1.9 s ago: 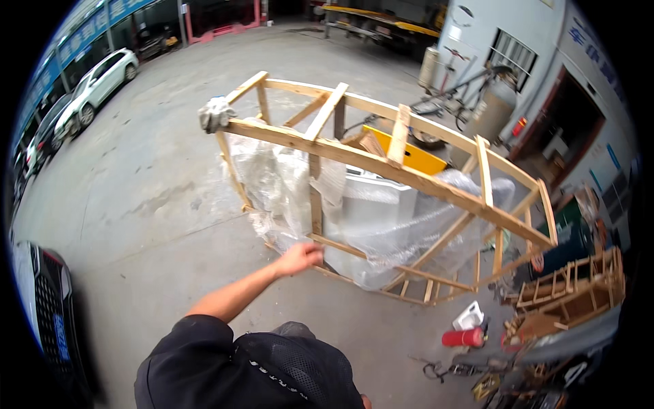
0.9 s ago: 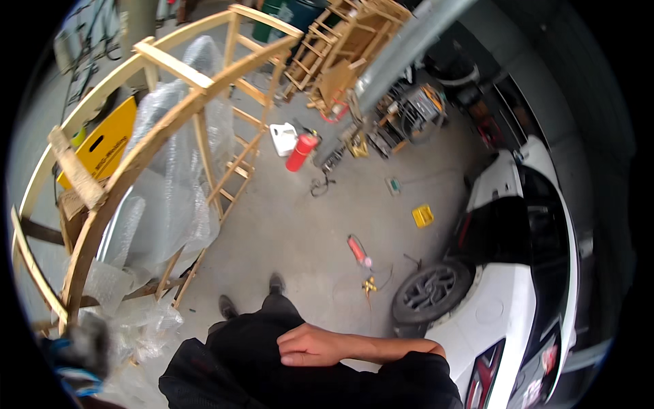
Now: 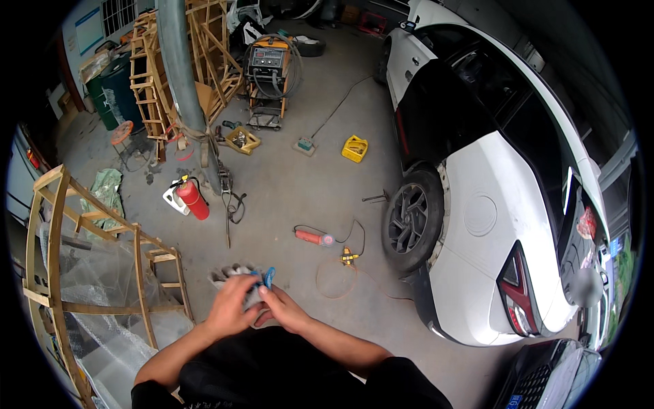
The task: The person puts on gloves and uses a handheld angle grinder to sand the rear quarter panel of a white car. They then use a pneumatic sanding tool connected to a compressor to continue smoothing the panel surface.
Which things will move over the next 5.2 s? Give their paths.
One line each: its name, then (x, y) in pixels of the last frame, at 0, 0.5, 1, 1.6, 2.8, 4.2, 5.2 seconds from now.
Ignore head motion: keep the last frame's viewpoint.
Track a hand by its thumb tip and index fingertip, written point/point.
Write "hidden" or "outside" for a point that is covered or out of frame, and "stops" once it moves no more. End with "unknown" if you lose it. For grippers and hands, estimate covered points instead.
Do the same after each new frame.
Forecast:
pair of white work gloves with blue cuffs: (248, 280) (281, 191) (279, 137) (317, 112) (355, 76) (365, 64) (350, 51)
left hand: (248, 301)/(249, 275) (273, 203)/(271, 193) (256, 143)/(262, 141) (252, 146)/(252, 147) (303, 81)/(303, 84) (321, 58)/(322, 60) (337, 58)/(336, 60)
right hand: (260, 287)/(251, 289) (277, 199)/(281, 200) (281, 136)/(284, 143) (319, 111)/(322, 118) (359, 74)/(360, 79) (368, 62)/(369, 64) (351, 48)/(353, 49)

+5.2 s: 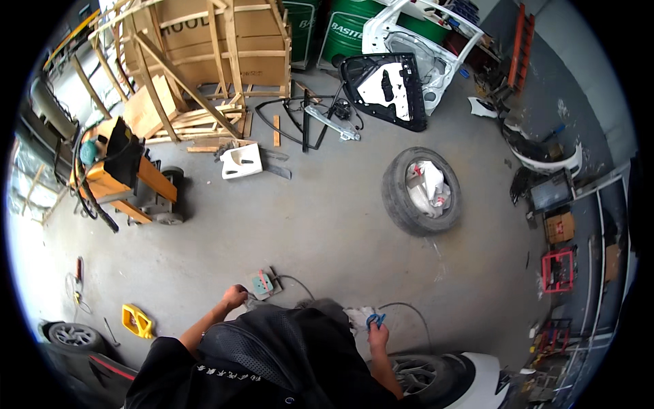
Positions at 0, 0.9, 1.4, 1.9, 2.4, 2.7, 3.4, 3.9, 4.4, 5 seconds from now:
pair of white work gloves with blue cuffs: (365, 318) (411, 276) (405, 291) (394, 265) (380, 249) (350, 232) (185, 221) (136, 213) (146, 264) (87, 301)
left hand: (245, 295)/(247, 294) (282, 317)/(283, 316) (268, 340)/(272, 341) (281, 332)/(284, 331) (297, 344)/(297, 345) (270, 286)/(271, 284) (184, 230)/(172, 219) (135, 225)/(134, 224) (152, 263)/(154, 263) (93, 314)/(95, 311)
right hand: (372, 322)/(371, 328) (414, 276)/(415, 281) (412, 297)/(413, 302) (403, 266)/(404, 270) (384, 250)/(386, 253) (352, 234)/(355, 238) (202, 226)/(200, 219) (161, 131)/(126, 157) (115, 221)/(114, 243) (117, 314)/(123, 325)

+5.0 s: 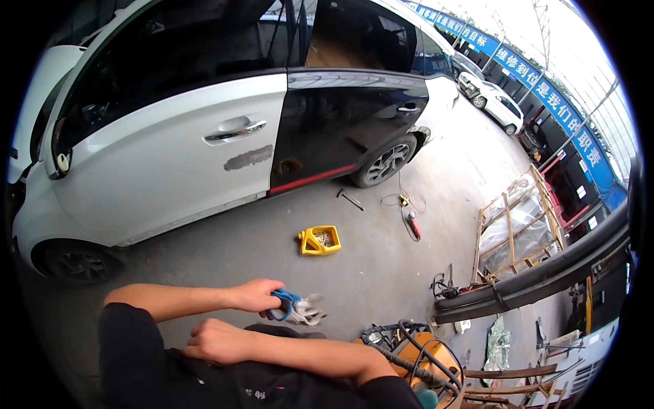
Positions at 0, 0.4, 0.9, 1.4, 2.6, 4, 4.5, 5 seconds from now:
pair of white work gloves with blue cuffs: (297, 308) (328, 238) (331, 194) (345, 174) (372, 193) (364, 207) (381, 199) (365, 193)
left hand: (278, 302)/(283, 302) (319, 237)/(317, 233) (331, 195)/(328, 197) (341, 174)/(338, 176) (368, 190)/(367, 190) (364, 205)/(360, 209) (359, 192)/(362, 189) (360, 198)/(363, 194)
right hand: (206, 359)/(192, 353) (345, 264)/(335, 259) (443, 231)/(435, 225) (454, 201)/(441, 206) (450, 181)/(427, 193) (371, 210)/(364, 208) (403, 202)/(396, 200) (375, 193)/(370, 188)

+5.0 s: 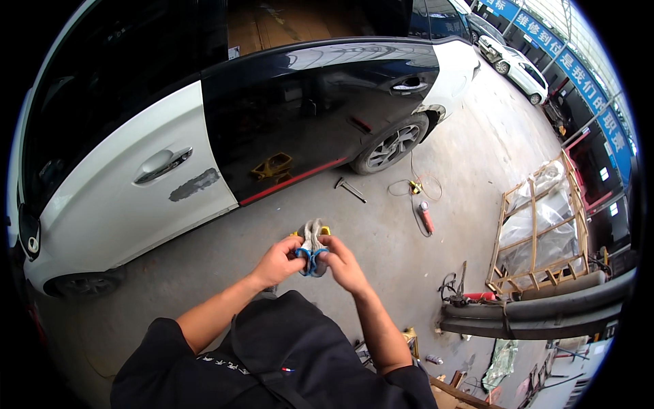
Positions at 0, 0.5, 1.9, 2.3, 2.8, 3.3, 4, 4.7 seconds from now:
pair of white work gloves with blue cuffs: (313, 251) (310, 254) (290, 259) (282, 262) (278, 286) (293, 250) (288, 232) hidden
left hand: (304, 260)/(310, 251) (265, 238)/(269, 229) (290, 245)/(296, 242) (279, 222)/(294, 230) (282, 219)/(291, 229) (294, 250)/(292, 259) (293, 258)/(282, 265) (308, 277)/(295, 279)
right hand: (325, 252)/(322, 240) (357, 239)/(353, 237) (291, 263)/(298, 269) (280, 265)/(289, 268) (272, 267)/(279, 268) (300, 253)/(298, 237) (292, 250)/(292, 243) (302, 220)/(292, 215)

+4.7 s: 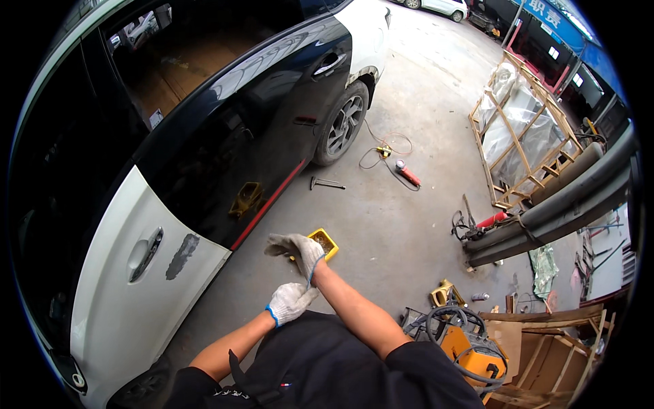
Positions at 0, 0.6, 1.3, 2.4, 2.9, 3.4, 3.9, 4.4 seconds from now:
left hand: (316, 291)/(306, 298) (304, 284)/(295, 287) (212, 323)/(207, 327) (236, 287)/(235, 289) (242, 288)/(240, 289) (291, 282)/(288, 283) (292, 270)/(280, 270) (232, 123)/(207, 126)
right hand: (286, 242)/(275, 241) (285, 227)/(279, 225) (354, 352)/(354, 353) (361, 347)/(365, 351) (398, 352)/(397, 353) (424, 352)/(414, 353) (424, 280)/(420, 285) (433, 204)/(431, 209)

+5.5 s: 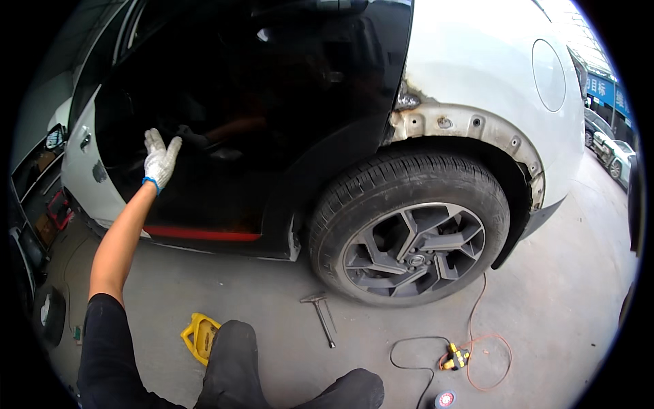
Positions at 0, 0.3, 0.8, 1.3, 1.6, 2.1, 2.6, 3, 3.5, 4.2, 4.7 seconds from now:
red angle grinder: (445, 401) (435, 386) (398, 329) (214, 261) (173, 252) (153, 223) (170, 236) (174, 237) (163, 240) (116, 179) (173, 200)
left hand: (181, 141)/(156, 131) (200, 142)/(173, 118) (155, 106)/(137, 93) (164, 119)/(148, 93) (150, 119)/(138, 96) (155, 122)/(144, 96) (159, 105)/(146, 78) (152, 125)/(146, 93) (161, 138)/(149, 106) (116, 229)/(135, 223) (167, 255)/(169, 228)
right hand: outside outside (379, 323)/(414, 312) (197, 262)/(230, 247) (155, 255)/(188, 239) (136, 229)/(166, 213) (160, 235)/(182, 224) (163, 237)/(187, 225) (153, 237)/(178, 227) (98, 185)/(112, 178) (155, 199)/(176, 190)

